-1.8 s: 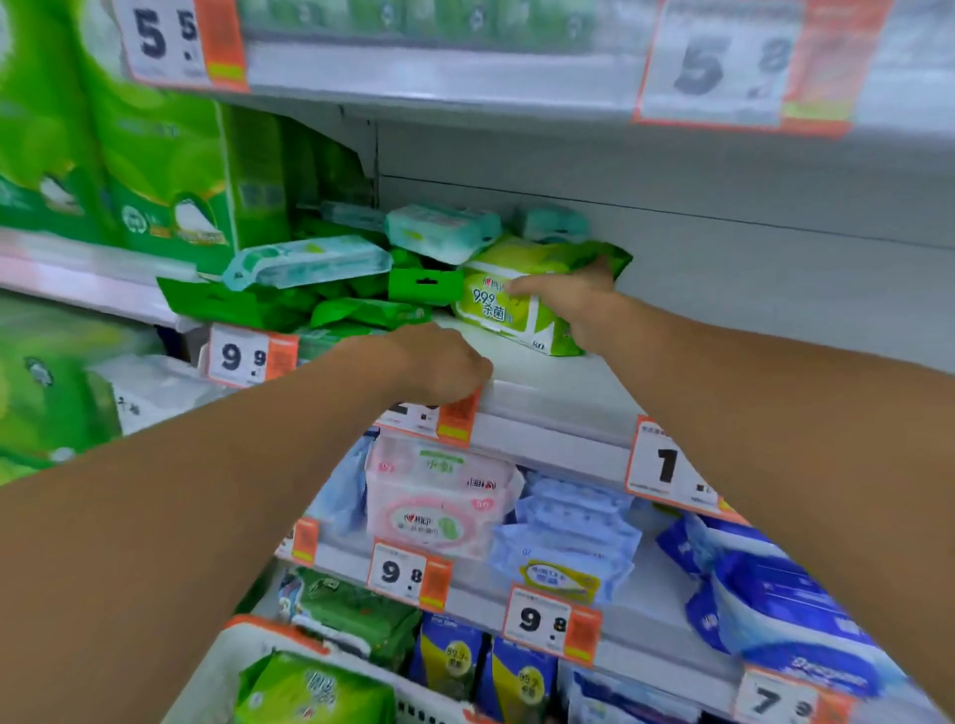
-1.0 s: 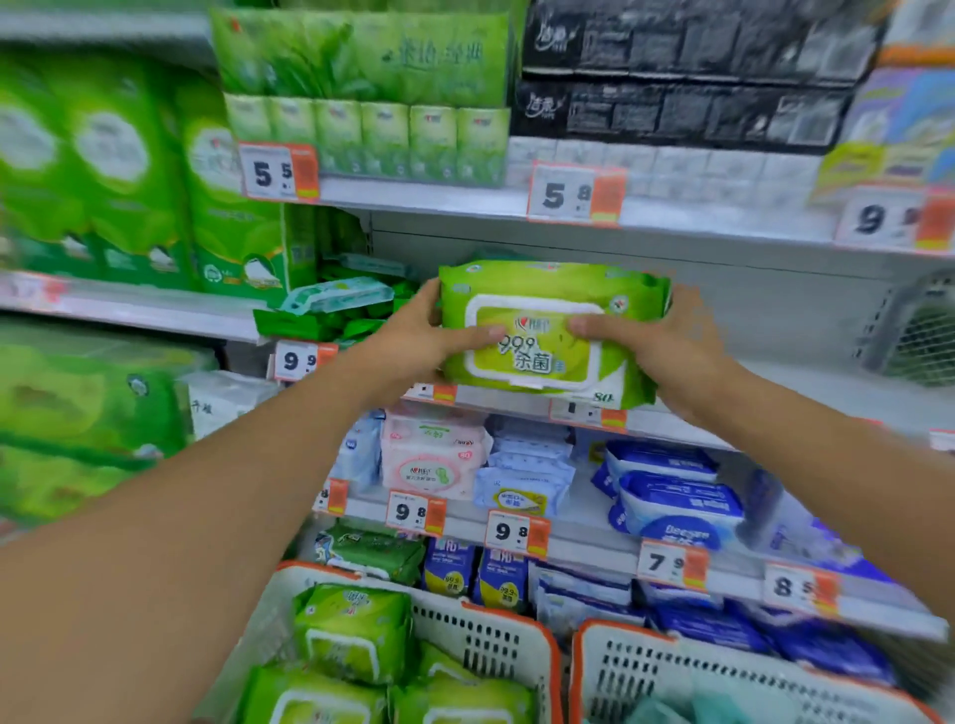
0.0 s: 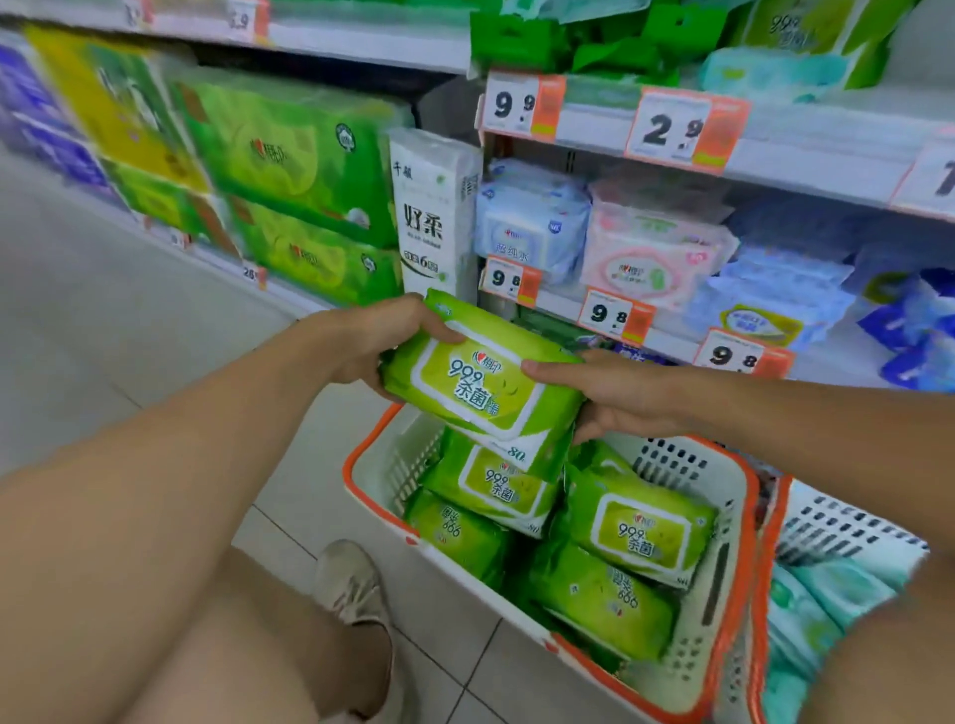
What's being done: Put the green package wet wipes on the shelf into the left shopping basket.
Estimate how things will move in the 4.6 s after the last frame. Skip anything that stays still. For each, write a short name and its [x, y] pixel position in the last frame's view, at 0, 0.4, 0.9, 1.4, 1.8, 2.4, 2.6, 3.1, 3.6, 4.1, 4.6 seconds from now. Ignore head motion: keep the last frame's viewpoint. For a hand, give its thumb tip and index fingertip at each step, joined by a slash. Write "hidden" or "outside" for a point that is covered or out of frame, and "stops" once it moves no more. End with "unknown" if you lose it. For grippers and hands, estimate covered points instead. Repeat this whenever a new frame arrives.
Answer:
large lime-green wipes pack: [480, 384] [470, 512] stops
large lime-green wipes pack: [821, 33] [821, 33] [821, 33] [830, 13] outside outside outside [679, 448] [681, 577] stops
small teal wipes pack with lid: outside outside outside outside outside outside outside outside outside outside [581, 103]
left hand: [463, 345]/[459, 335] [503, 324]/[485, 314] [773, 48]/[755, 39] [742, 102]/[726, 109] [783, 66]/[776, 58] outside/[860, 43] [855, 41]/[813, 44] [641, 467]/[578, 370] outside/[945, 111] outside/[936, 66] [670, 27]/[632, 13]
right hand: [520, 374]/[516, 382] [543, 357]/[562, 360] [824, 62]/[895, 14] [826, 16]/[868, 10] outside outside outside [721, 487]/[704, 451] outside outside [770, 114]/[782, 44]

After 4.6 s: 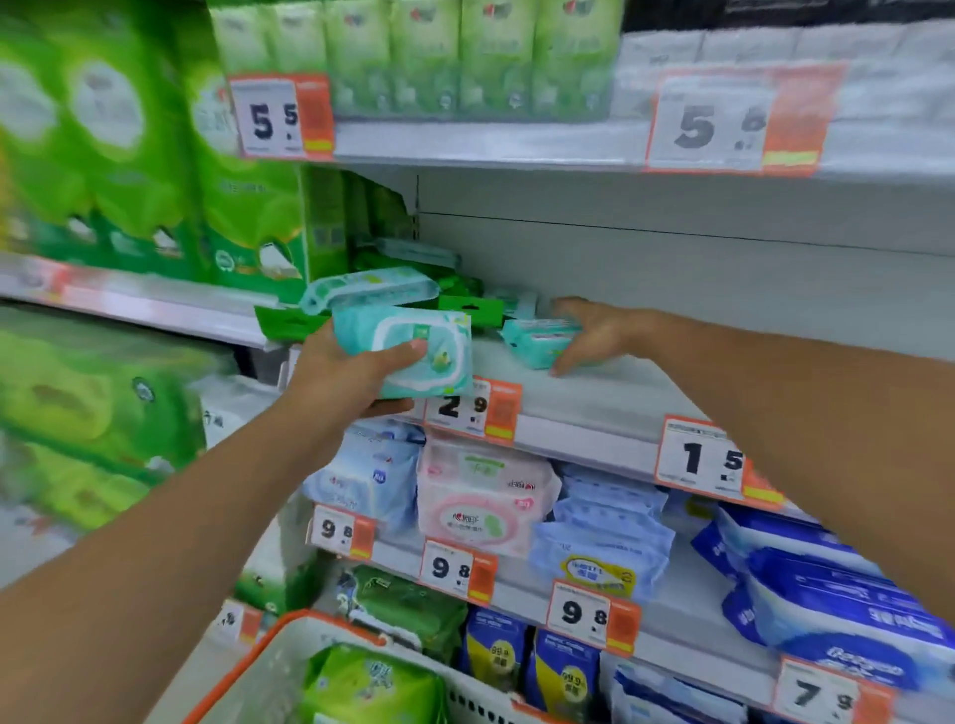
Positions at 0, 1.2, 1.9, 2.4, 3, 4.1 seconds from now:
small teal wipes pack with lid: [406, 351] [616, 722] hidden hidden hidden hidden
small teal wipes pack with lid: [539, 342] outside outside hidden hidden hidden
flat teal wipes pouch: [370, 287] [370, 287] [370, 287] [370, 287] [361, 300] [515, 451]
small green wipes pouch: hidden hidden hidden hidden [335, 326] [386, 575]
left hand: [425, 341]/[398, 321] [604, 635]/[602, 628] outside [369, 353]/[314, 311] [350, 333]/[335, 282] [377, 457]/[378, 468]
right hand: [549, 382]/[550, 322] outside outside [495, 399]/[510, 355] [385, 318]/[368, 300] [451, 514]/[410, 489]

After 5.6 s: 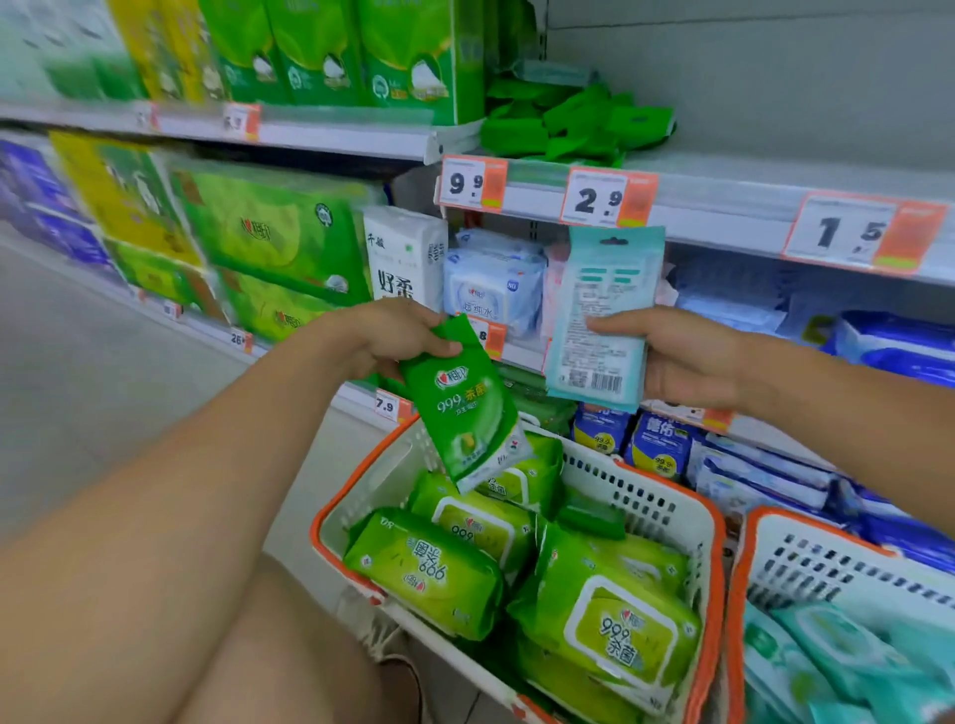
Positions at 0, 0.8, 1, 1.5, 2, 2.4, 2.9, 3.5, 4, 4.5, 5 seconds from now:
flat teal wipes pouch: [603, 316] [765, 358] [843, 392] hidden hidden hidden hidden hidden hidden hidden hidden
small green wipes pouch: hidden hidden hidden hidden [539, 142] [544, 109] [587, 93] [555, 161] [493, 259] [544, 340] [526, 488]
small green wipes pouch: hidden hidden hidden hidden hidden hidden hidden [647, 110] [648, 222] [613, 438] [613, 438]
left hand: [463, 356]/[462, 357] [731, 316]/[743, 302] [794, 349]/[811, 334] [623, 119]/[587, 68] [550, 149]/[535, 106] [566, 90]/[542, 94] [581, 11]/[567, 12] [539, 67]/[532, 92] [509, 142]/[479, 189] [546, 233]/[535, 291] [575, 153]/[568, 166]
right hand: [586, 331]/[566, 321] [791, 372]/[760, 346] [877, 402]/[835, 379] [714, 145]/[730, 88] [581, 158]/[556, 113] [636, 122]/[641, 105] [799, 114]/[802, 116] [692, 89]/[685, 56] [702, 228]/[685, 228] [571, 336]/[559, 328] [670, 151]/[719, 81]

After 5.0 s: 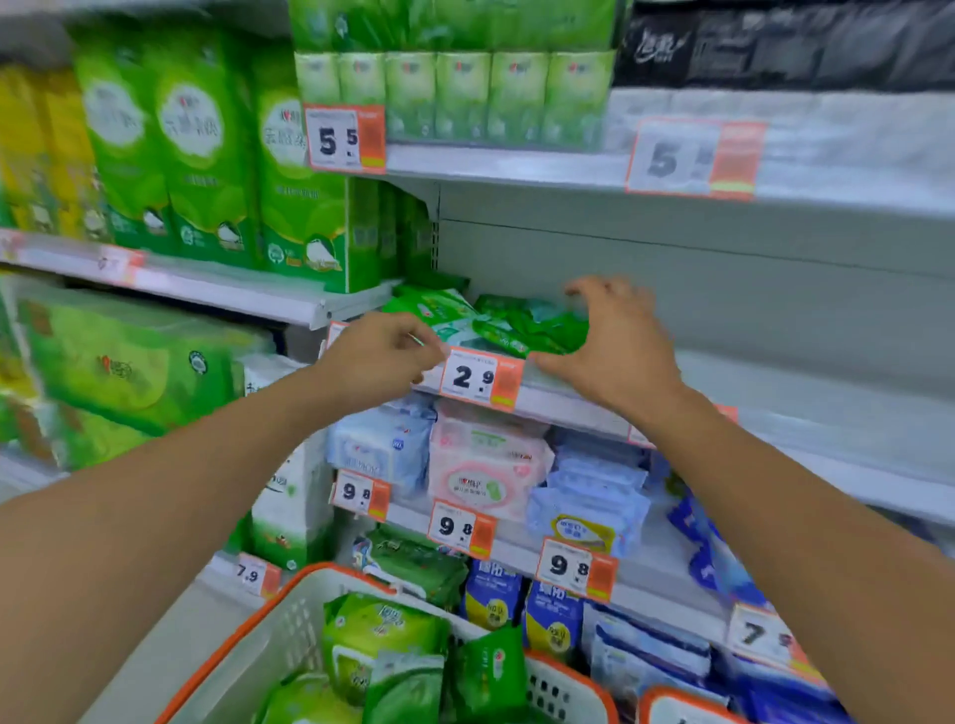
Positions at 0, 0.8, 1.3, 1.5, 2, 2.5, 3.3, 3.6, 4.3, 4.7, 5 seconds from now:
small green wipes pouch: hidden [509, 343] [384, 363] [391, 408] [398, 428] [373, 475] hidden hidden hidden hidden hidden
small green wipes pouch: hidden hidden [486, 332] [481, 336] [494, 381] [485, 687] stops
small green wipes pouch: hidden hidden hidden hidden hidden hidden hidden hidden [574, 290] [502, 364] [432, 410]
small green wipes pouch: hidden hidden hidden hidden [639, 372] [639, 372] [635, 367] [633, 366] [628, 376] [640, 363] [551, 320]
left hand: [442, 351]/[436, 361] [494, 363]/[494, 317] [376, 364]/[380, 352] [382, 407]/[382, 390] [385, 416]/[397, 394] [364, 465]/[370, 444] [460, 390]/[456, 368] [544, 311]/[529, 289] [578, 268]/[570, 269] [492, 337]/[487, 319] [417, 377]/[418, 355]
right hand: [524, 356]/[559, 302] [548, 331]/[529, 339] [484, 352]/[516, 330] [490, 348]/[516, 360] [513, 387]/[487, 385] [502, 549]/[495, 550] [552, 361]/[564, 328] [589, 366]/[627, 318] [647, 393]/[610, 362] [614, 340]/[638, 359] [553, 292]/[540, 335]

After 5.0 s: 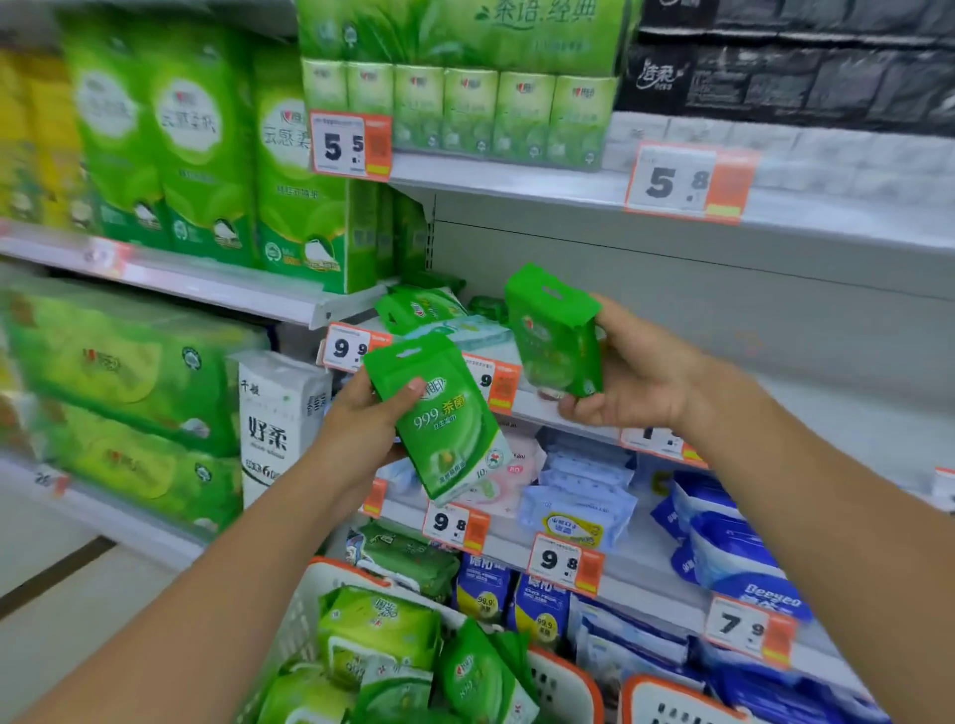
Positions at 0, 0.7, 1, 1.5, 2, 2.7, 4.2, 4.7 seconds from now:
small green wipes pouch: [439, 415] [315, 494] [338, 501] [301, 658] stops
small green wipes pouch: [555, 331] [459, 479] [411, 714] stops
small green wipes pouch: [419, 307] [419, 307] [419, 307] [419, 307] [450, 304] [443, 316] [385, 570] [385, 570]
small green wipes pouch: hidden [539, 326] [539, 326] [539, 326] [539, 326] [531, 310] [368, 512] [272, 699]
left hand: [424, 381]/[424, 360] [285, 448]/[296, 441] [290, 466]/[320, 458] [274, 510]/[277, 512] [470, 317]/[447, 286] [467, 307]/[431, 283] [323, 455]/[317, 462] [337, 467]/[333, 478]
right hand: [557, 304]/[543, 345] [455, 457]/[413, 534] [371, 562]/[384, 538] [342, 566]/[323, 539] [512, 343]/[549, 294] [556, 330]/[564, 329] [373, 550]/[376, 524] [396, 519]/[388, 508]

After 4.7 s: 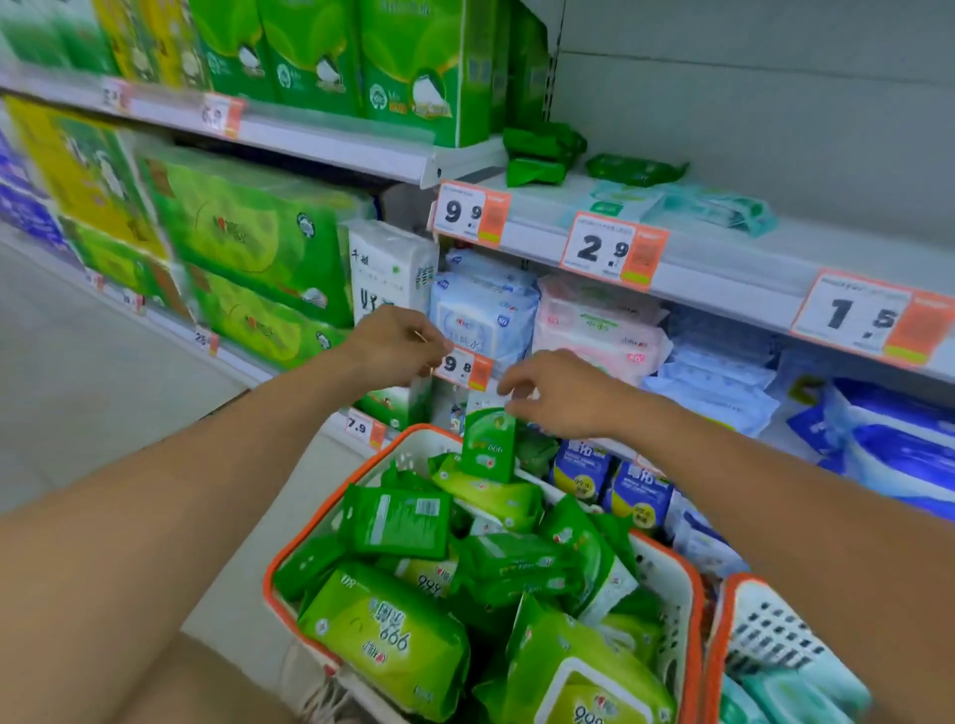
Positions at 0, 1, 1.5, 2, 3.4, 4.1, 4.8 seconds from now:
flat teal wipes pouch: [624, 202] [666, 112] [687, 320] [863, 428] hidden hidden hidden
flat teal wipes pouch: [719, 207] [770, 166] [886, 412] outside hidden hidden hidden
bunch of small green wipes pouches: [542, 152] [542, 152] [542, 152] [542, 152] [556, 155] [592, 131] [513, 327]
small green wipes pouch: [634, 170] [634, 170] [634, 170] [634, 170] [634, 170] [719, 152] [705, 360]
left hand: [454, 336]/[450, 347] [716, 127]/[679, 51] [712, 262]/[718, 244] [832, 369]/[830, 335] [537, 194]/[565, 101] [583, 122]/[582, 113] [509, 313]/[494, 306]
right hand: [513, 393]/[503, 382] [773, 232]/[783, 133] [924, 454]/[898, 234] outside/[940, 557] [598, 184]/[616, 132] [701, 124]/[693, 142] [734, 368]/[707, 359]

